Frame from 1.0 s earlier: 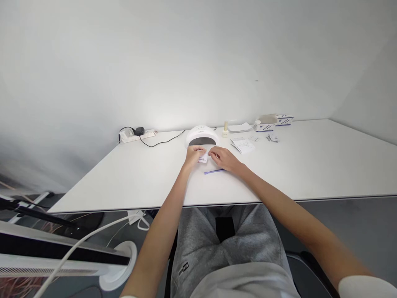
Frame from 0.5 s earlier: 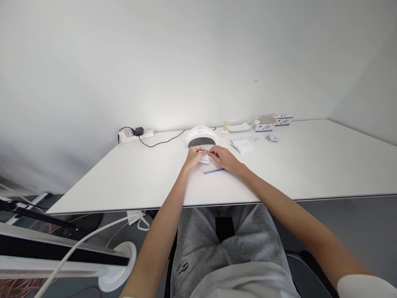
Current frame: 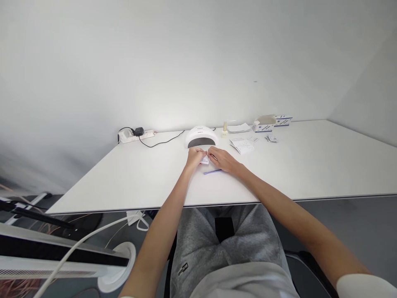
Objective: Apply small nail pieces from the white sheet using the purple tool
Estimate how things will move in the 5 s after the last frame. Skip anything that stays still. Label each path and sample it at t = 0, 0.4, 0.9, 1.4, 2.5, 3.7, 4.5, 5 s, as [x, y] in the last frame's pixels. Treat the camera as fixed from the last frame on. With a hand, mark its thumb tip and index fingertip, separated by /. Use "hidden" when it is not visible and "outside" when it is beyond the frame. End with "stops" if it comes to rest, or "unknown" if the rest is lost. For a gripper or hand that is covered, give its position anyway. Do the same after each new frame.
small white and blue wipe packet: [205, 159] [204, 159] [204, 158] [203, 159] [200, 154] [197, 154] [198, 152] [200, 152]
thin torn wrapper strip: hidden hidden hidden hidden [209, 158] [209, 159] [259, 141] [257, 141]
right hand: [209, 155]/[210, 159] [209, 155]/[208, 159] [208, 156]/[210, 162] [208, 158]/[210, 162] [214, 155]/[214, 157] [214, 156]/[214, 158] [264, 135]/[262, 136] [261, 141]/[261, 141]

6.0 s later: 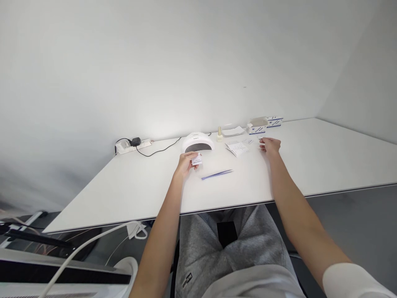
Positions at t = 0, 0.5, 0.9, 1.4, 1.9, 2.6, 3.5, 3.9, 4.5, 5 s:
small white and blue wipe packet: [197, 159] [199, 160] [200, 162] [200, 163] [200, 164] [205, 156] [205, 160] [206, 160] [205, 155] [206, 158]
left hand: [199, 154]/[200, 156] [201, 155]/[201, 157] [202, 155]/[200, 158] [203, 156]/[201, 159] [203, 157]/[201, 159] [205, 156]/[202, 159] [207, 158]/[203, 161] stops
right hand: [262, 141]/[262, 140] [281, 135]/[281, 137] [277, 138]/[277, 139] [270, 139]/[269, 139] [276, 135]/[276, 135] [209, 158]/[212, 158] [209, 160]/[212, 161] [209, 160]/[211, 161] [212, 157]/[211, 158] [249, 135]/[248, 137]

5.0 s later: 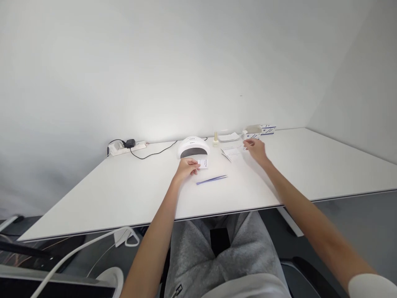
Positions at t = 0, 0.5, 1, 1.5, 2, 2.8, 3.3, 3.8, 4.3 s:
thin torn wrapper strip: [245, 148] [265, 149] [262, 149] [267, 144] [261, 141] hidden hidden hidden hidden
right hand: [244, 142]/[244, 144] [268, 149]/[269, 149] [263, 149]/[266, 150] [268, 145]/[270, 147] [262, 140]/[262, 141] [220, 138]/[218, 144] [202, 161]/[204, 161] [202, 162]/[206, 162] [203, 164]/[205, 165]

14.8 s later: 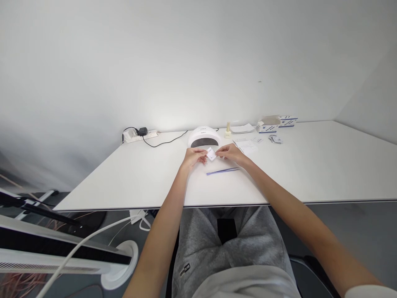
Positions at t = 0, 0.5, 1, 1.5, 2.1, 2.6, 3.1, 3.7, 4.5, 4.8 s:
small white and blue wipe packet: [211, 155] [211, 155] [210, 154] [210, 154] [212, 152] [260, 134] [278, 138] stops
left hand: [209, 152]/[208, 153] [210, 154]/[207, 153] [209, 154]/[206, 152] [209, 154]/[206, 153] [207, 152]/[207, 153] [208, 151]/[207, 153] [209, 151]/[207, 153] [209, 150]/[208, 153] [208, 149]/[206, 155] [227, 170]/[223, 165]
right hand: [216, 155]/[216, 155] [216, 154]/[215, 153] [215, 153]/[214, 155] [215, 153]/[215, 156] [217, 152]/[218, 155] [266, 135]/[267, 136] [282, 140]/[284, 140] [280, 140]/[283, 141] [289, 137]/[285, 139] [294, 135]/[286, 140]

